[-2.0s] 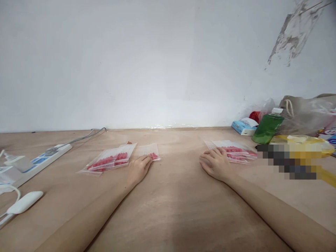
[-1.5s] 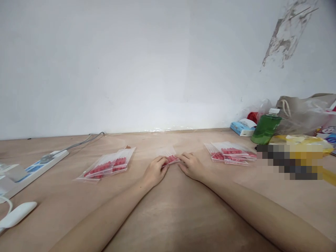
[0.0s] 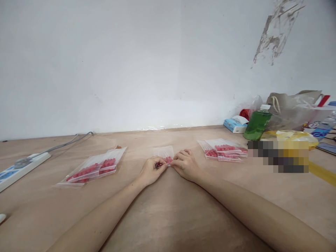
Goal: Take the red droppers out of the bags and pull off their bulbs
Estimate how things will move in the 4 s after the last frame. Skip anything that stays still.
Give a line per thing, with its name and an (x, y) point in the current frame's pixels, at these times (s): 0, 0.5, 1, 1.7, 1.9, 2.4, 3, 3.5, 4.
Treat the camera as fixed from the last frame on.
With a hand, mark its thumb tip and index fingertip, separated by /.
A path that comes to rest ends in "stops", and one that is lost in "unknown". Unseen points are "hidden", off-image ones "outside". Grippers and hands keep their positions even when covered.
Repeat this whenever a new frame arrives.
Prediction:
clear zip bag: (164, 155) (162, 157) (162, 157) (167, 166) (168, 168) (165, 165) stops
left hand: (167, 164)/(167, 167) (168, 166)/(170, 168) (166, 164)/(167, 167) (164, 165)/(166, 160) (166, 173)/(166, 164) (161, 169)/(161, 161) (162, 169)/(162, 163) stops
right hand: (172, 163)/(172, 166) (174, 164)/(172, 168) (173, 166)/(170, 169) (179, 160)/(178, 162) (180, 161)/(177, 161) (175, 172)/(176, 166) (173, 174)/(173, 165) (177, 170)/(175, 162) (174, 168)/(175, 162)

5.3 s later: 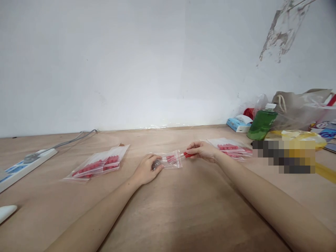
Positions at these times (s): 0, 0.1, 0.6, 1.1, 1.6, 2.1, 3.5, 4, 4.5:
clear zip bag: (167, 160) (164, 158) (161, 154) (162, 155) (162, 155) (163, 158) (160, 155) stops
bunch of red-bulb droppers: (183, 155) (190, 149) (195, 145) (194, 147) (194, 149) stops
bunch of red-bulb droppers: (169, 160) (165, 156) (161, 154) (162, 155) (162, 154) (165, 158) (203, 142) (199, 148) (198, 146)
left hand: (163, 165)/(163, 159) (160, 163)/(159, 158) (156, 160)/(154, 156) (156, 160)/(154, 157) (157, 161)/(155, 157) (158, 164)/(159, 156) (155, 160)/(154, 156) stops
right hand: (186, 153)/(189, 149) (192, 147)/(196, 144) (197, 153)/(194, 154) (196, 152)/(192, 149) (197, 153)/(195, 151) (186, 157)/(185, 158) (205, 144)/(201, 142) (194, 150)/(194, 150) (197, 145)/(200, 149)

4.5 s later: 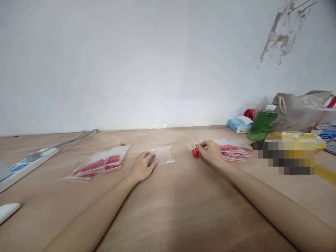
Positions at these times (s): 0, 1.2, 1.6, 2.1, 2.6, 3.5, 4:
left hand: (157, 161)/(155, 156) (160, 161)/(158, 157) (168, 161)/(170, 158) (194, 151)/(193, 151) (164, 160)/(165, 153) (156, 164)/(157, 159) (162, 164)/(165, 154)
right hand: (198, 145)/(200, 149) (196, 153)/(195, 151) (197, 153)/(198, 149) (203, 153)/(197, 148) (202, 153)/(200, 152) (202, 153)/(200, 152) (193, 160)/(192, 157)

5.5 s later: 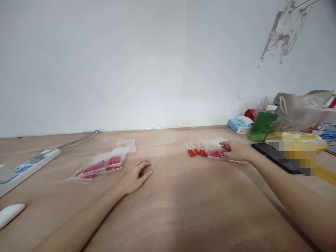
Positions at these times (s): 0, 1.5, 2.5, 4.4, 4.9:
clear zip bag: (231, 150) (171, 170) (169, 174) stops
left hand: (152, 172)/(153, 166) (169, 174)/(174, 162) (180, 169)/(181, 168) (180, 168)/(178, 168) (175, 161)/(179, 162)
right hand: (226, 152)/(219, 144) (181, 164)/(191, 173) (177, 174)/(184, 177) unknown

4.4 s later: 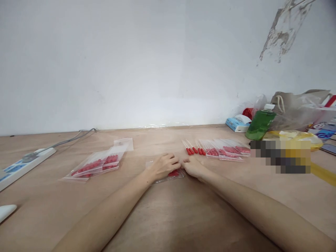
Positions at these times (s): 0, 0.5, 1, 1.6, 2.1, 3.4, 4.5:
bunch of red-bulb droppers: hidden hidden hidden (175, 164) (177, 162) (195, 146) (197, 149)
left hand: (178, 167)/(176, 167) (174, 160)/(177, 161) (164, 175)/(167, 160) (162, 175)/(166, 162) (163, 175)/(165, 162) stops

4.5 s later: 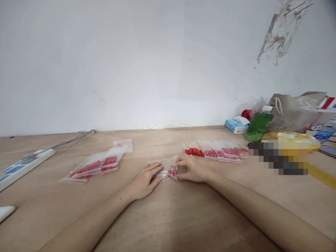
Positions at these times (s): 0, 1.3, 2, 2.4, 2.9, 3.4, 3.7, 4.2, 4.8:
clear zip bag: (164, 169) (165, 171) (166, 170) (168, 171) (167, 170) (166, 173) (165, 174) (125, 147) (131, 146)
bunch of red-bulb droppers: (170, 173) (196, 150) (184, 148) (182, 154) (182, 148) (183, 151) stops
left hand: (163, 178)/(165, 166) (162, 182)/(167, 169) (173, 203)/(177, 180) (163, 177)/(164, 165) (163, 179)/(164, 167) (160, 169)/(161, 162) (157, 168)/(153, 168) (119, 150)/(115, 145) (131, 148)/(131, 145)
right hand: (176, 178)/(174, 173) (204, 144)/(202, 141) (184, 153)/(179, 151) (183, 163)/(180, 153) (180, 154)/(179, 152) (181, 181)/(173, 170) (182, 180)/(175, 170) (188, 171)/(183, 165) (210, 159)/(203, 149)

